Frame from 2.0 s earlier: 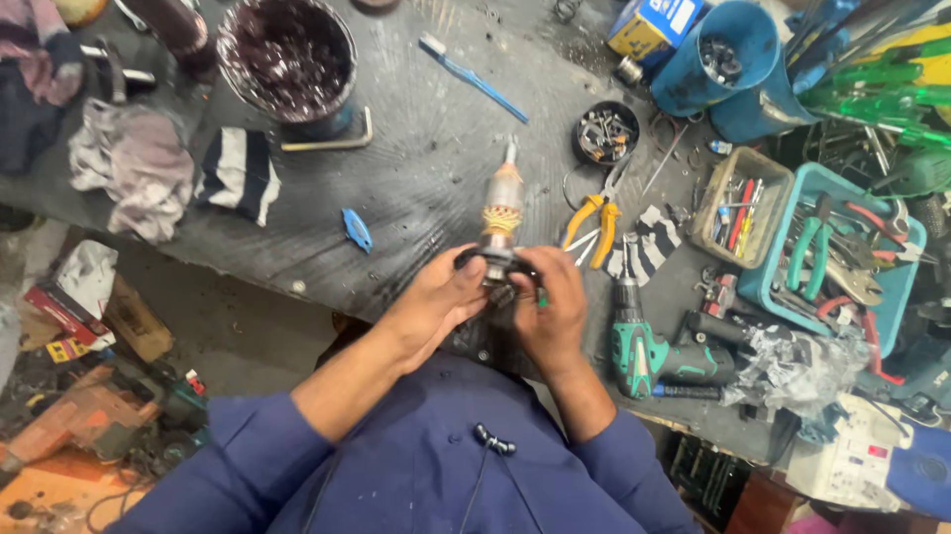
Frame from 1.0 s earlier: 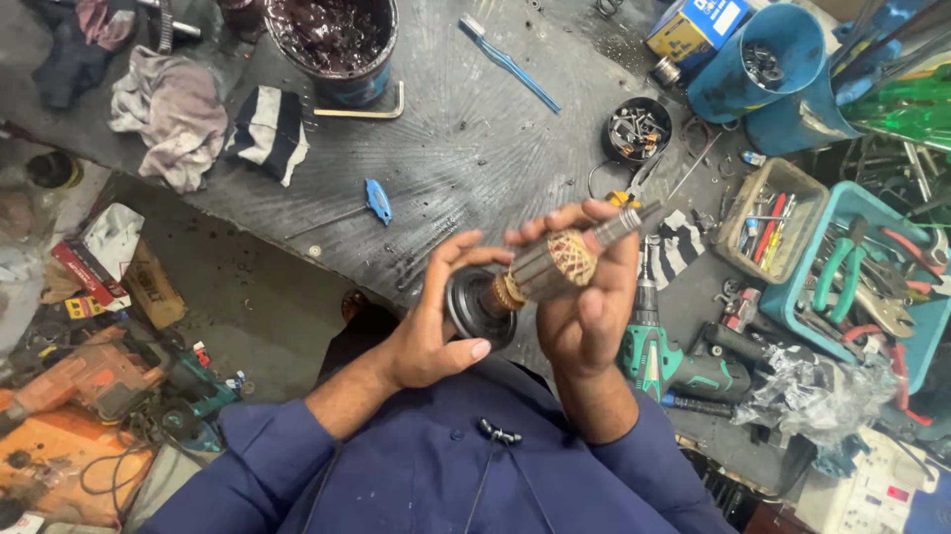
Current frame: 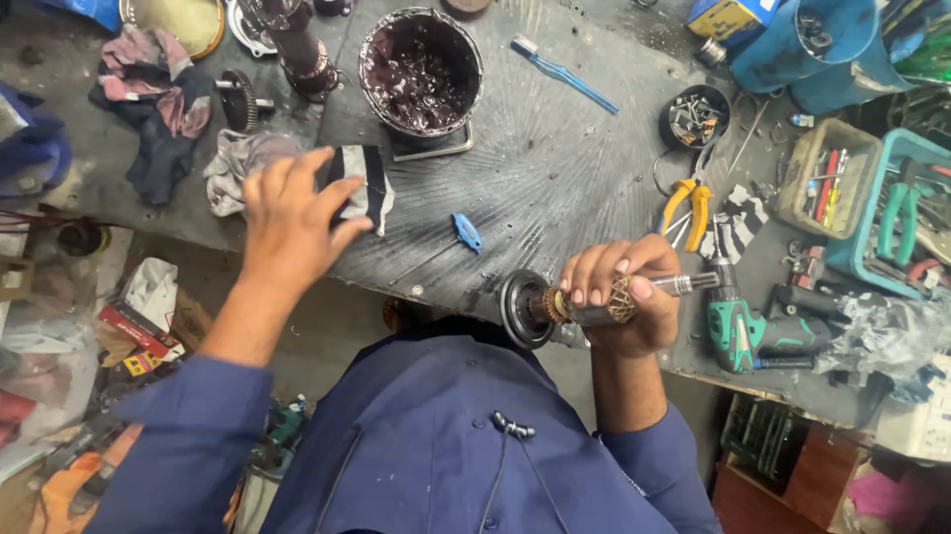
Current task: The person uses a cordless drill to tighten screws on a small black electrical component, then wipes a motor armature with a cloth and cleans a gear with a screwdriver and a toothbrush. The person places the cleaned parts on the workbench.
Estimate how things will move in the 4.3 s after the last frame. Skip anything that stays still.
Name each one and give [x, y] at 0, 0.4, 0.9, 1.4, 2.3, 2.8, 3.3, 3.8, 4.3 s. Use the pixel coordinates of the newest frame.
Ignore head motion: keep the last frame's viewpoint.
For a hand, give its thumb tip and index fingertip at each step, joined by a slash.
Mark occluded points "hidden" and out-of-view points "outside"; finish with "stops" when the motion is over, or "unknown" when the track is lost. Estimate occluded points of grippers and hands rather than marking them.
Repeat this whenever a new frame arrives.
motor armature with black end plate: [594, 301] [609, 303] [675, 294] [776, 351] [731, 315] [774, 345] [725, 350] [713, 301] [865, 358]
black and white striped cloth: [361, 185] [480, 235] [631, 342] [680, 410] [670, 369] [676, 403] [676, 397] [692, 364] [729, 422]
left hand: [358, 225]/[345, 184] [472, 289]/[461, 263] [601, 357]/[626, 340] [664, 406]/[689, 394] [658, 395]/[687, 374] [696, 444]/[694, 392] [688, 431]/[679, 410] [686, 410]/[713, 379] [714, 419]/[752, 414]
right hand: [644, 284]/[628, 273] [654, 283]/[637, 271] [694, 240]/[677, 269] [818, 315]/[787, 336] [764, 250]/[714, 241] [787, 313]/[747, 266] [701, 343]/[663, 289] [695, 279]/[704, 213] [882, 384]/[830, 252]

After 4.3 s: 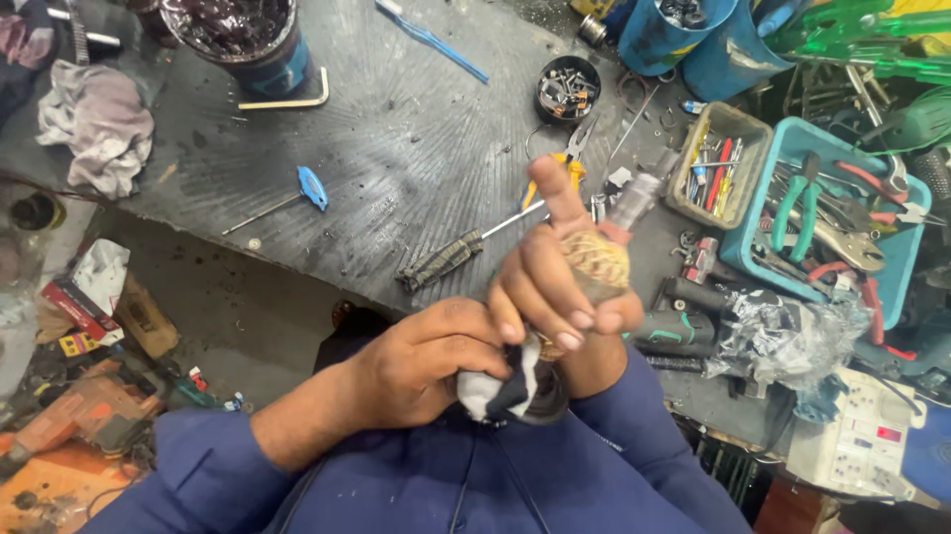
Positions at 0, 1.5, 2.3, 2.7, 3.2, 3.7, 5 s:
motor armature with black end plate: [582, 285] [464, 360] [450, 328] [445, 357] [537, 276] [525, 271] [483, 290]
black and white striped cloth: [502, 386] [437, 275] [446, 271] [386, 296] [506, 327] [484, 324] [478, 359]
left hand: [482, 380]/[502, 367] [409, 248]/[397, 251] [461, 286]/[456, 253] [275, 247]/[392, 255] [478, 370]/[483, 329] [473, 332]/[466, 318] [474, 362]/[484, 313]
right hand: [611, 322]/[533, 153] [438, 393]/[439, 240] [423, 363]/[434, 272] [446, 400]/[409, 363] [540, 288]/[527, 260] [509, 268]/[511, 244] [456, 324]/[440, 272]

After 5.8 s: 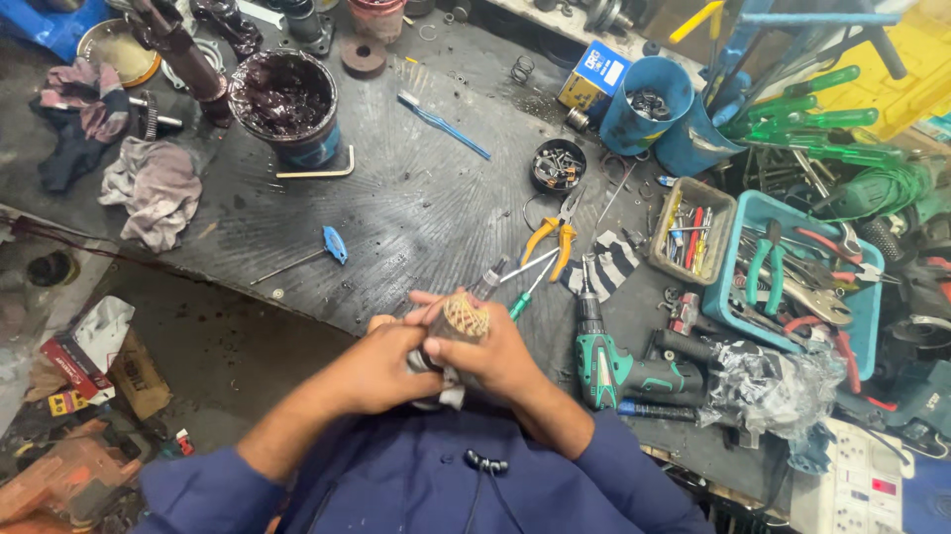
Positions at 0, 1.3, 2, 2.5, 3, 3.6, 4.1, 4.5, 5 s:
motor armature with black end plate: [455, 326] [473, 296] [407, 306] [455, 212] outside hidden hidden hidden hidden
black and white striped cloth: [438, 380] [280, 315] [314, 325] hidden hidden outside outside [475, 164] [403, 233]
left hand: [445, 390]/[452, 344] [307, 352]/[334, 256] [345, 370]/[354, 256] [425, 261]/[415, 164] outside outside outside [506, 164]/[497, 143] [416, 226]/[412, 219]
right hand: [433, 350]/[431, 326] [479, 302]/[465, 276] [454, 302]/[414, 282] [457, 252]/[489, 207] [611, 28]/outside unknown

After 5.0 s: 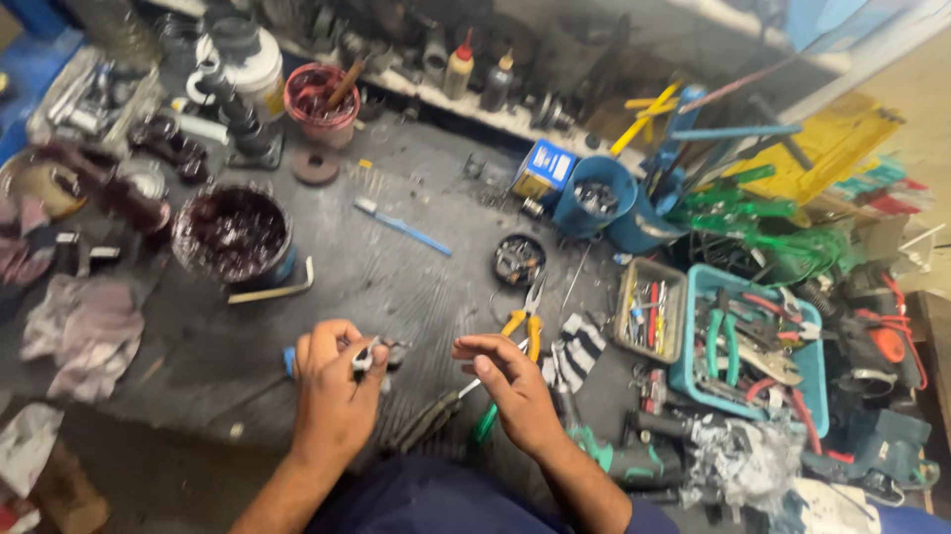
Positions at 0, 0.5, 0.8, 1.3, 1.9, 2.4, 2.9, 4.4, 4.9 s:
black and white striped cloth: [371, 357] [364, 406] [290, 443] [274, 448] [391, 443] [364, 465] hidden [522, 391] [513, 384]
green-handled screwdriver: [486, 421] [486, 421] [486, 421] [486, 421] [486, 421] [486, 421] [501, 411] [582, 367] [582, 367]
large dark-handled screwdriver: [447, 403] [447, 403] [447, 403] [447, 403] [447, 403] [447, 403] [450, 410] [582, 418] [581, 415]
yellow-handled pliers: [525, 322] [525, 322] [525, 322] [525, 322] [525, 322] [525, 322] [525, 322] [532, 343] [551, 378]
left hand: [384, 350]/[380, 341] [310, 415]/[316, 386] [245, 485]/[261, 413] [305, 454]/[318, 447] outside/[392, 501] [380, 439]/[375, 420] [421, 456]/[409, 421] [541, 361]/[513, 326] [503, 349]/[501, 347]
right hand: [473, 356]/[458, 337] [424, 402]/[427, 395] [365, 447]/[366, 439] [208, 517]/[257, 402] [436, 384]/[378, 395] [400, 481]/[404, 473] [472, 433]/[504, 424] [556, 447]/[578, 416] [520, 467]/[535, 429]

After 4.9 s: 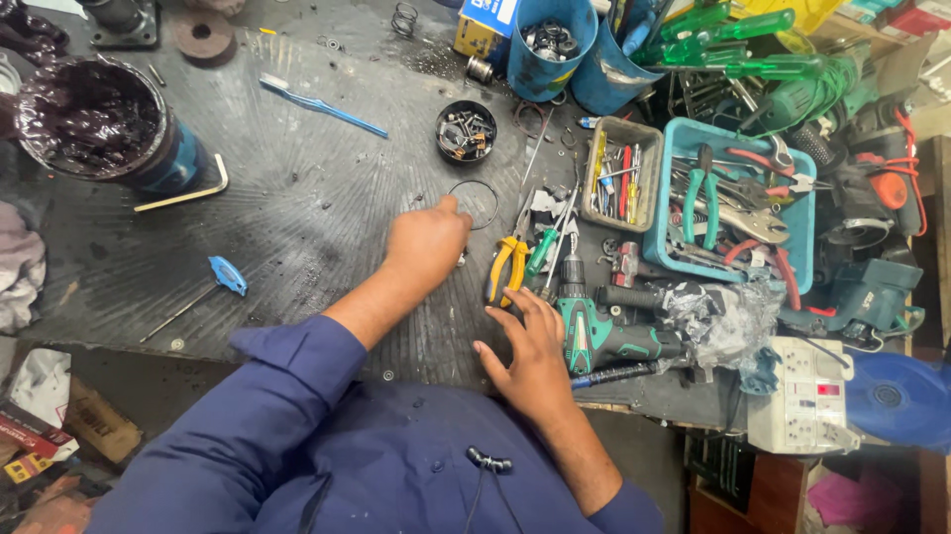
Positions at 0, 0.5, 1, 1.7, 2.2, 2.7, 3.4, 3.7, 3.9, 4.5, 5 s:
black and white striped cloth: [470, 268] [456, 259] [313, 352] outside [45, 354] [87, 339] [21, 327] outside outside [23, 325] [87, 295]
thin black ring: [473, 203] [429, 256] [377, 319] [70, 325] [123, 301] [118, 283] [62, 250] [53, 264] [61, 288] [119, 277] [117, 166]
blue tub of dark grease: [104, 126] [104, 126] [104, 126] [131, 117] [189, 112] outside outside stops
blue T-handle hex key: [226, 276] [226, 276] [226, 276] [226, 276] [226, 276] [226, 276] [212, 260] [256, 254] [254, 240] [247, 194] [273, 188]
left hand: [457, 232]/[456, 231] [464, 238]/[459, 227] [327, 334]/[325, 326] outside [56, 331]/[52, 322] [84, 318]/[78, 317] [11, 293]/outside outside outside [31, 304]/[32, 296] [57, 311]/[67, 254]
right hand: [480, 348]/[491, 309] [492, 338]/[500, 310] [401, 310]/[400, 306] [177, 147]/[201, 174] [248, 135]/[247, 147] outside [216, 297]/[189, 274] [255, 269]/[252, 254] [279, 206]/[275, 191] [238, 261]/[224, 235] [262, 184]/[301, 175]

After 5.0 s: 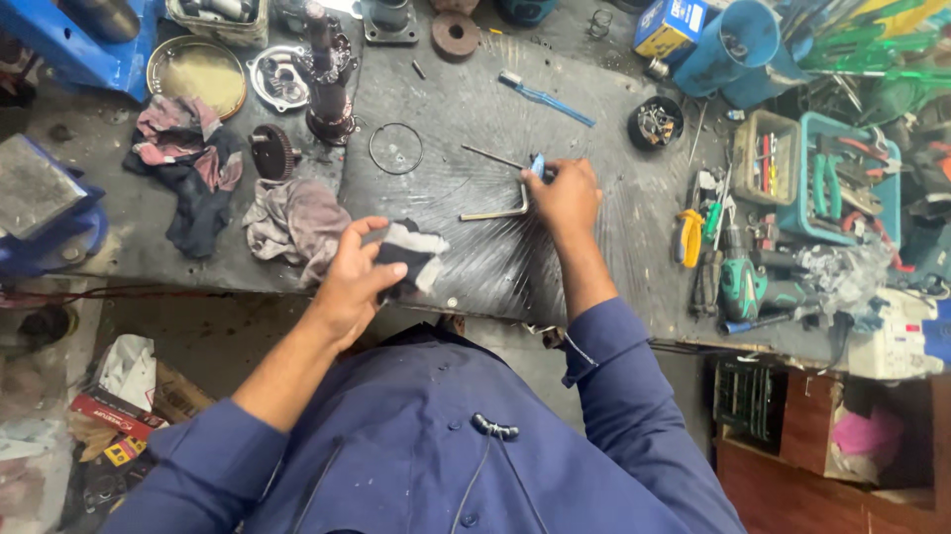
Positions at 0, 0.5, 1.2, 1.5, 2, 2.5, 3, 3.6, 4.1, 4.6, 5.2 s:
black and white striped cloth: [412, 257] [486, 187] [522, 269] [543, 255] [527, 278] [544, 277] [553, 281] [483, 290] [471, 164] [507, 213] [569, 192]
blue T-handle hex key: [536, 168] [541, 180] [655, 199] [619, 166] [903, 74] hidden hidden hidden hidden hidden hidden
silver L-shaped hex key: [499, 215] [499, 215] [499, 215] [499, 215] [499, 215] [499, 215] [499, 215] [499, 221] [732, 196] [756, 199] [756, 199]
left hand: [402, 269]/[385, 223] [480, 217]/[485, 181] [521, 260]/[504, 260] [519, 262]/[517, 250] [508, 286]/[510, 269] [523, 286]/[526, 267] [531, 281]/[535, 268] [480, 272]/[480, 281] [483, 177]/[470, 152] [500, 195]/[514, 190] [558, 208]/[588, 202]
right hand: [521, 164]/[547, 157] [532, 188]/[543, 175] [639, 212]/[644, 201] [617, 174]/[617, 166] [884, 81]/[906, 70] unknown

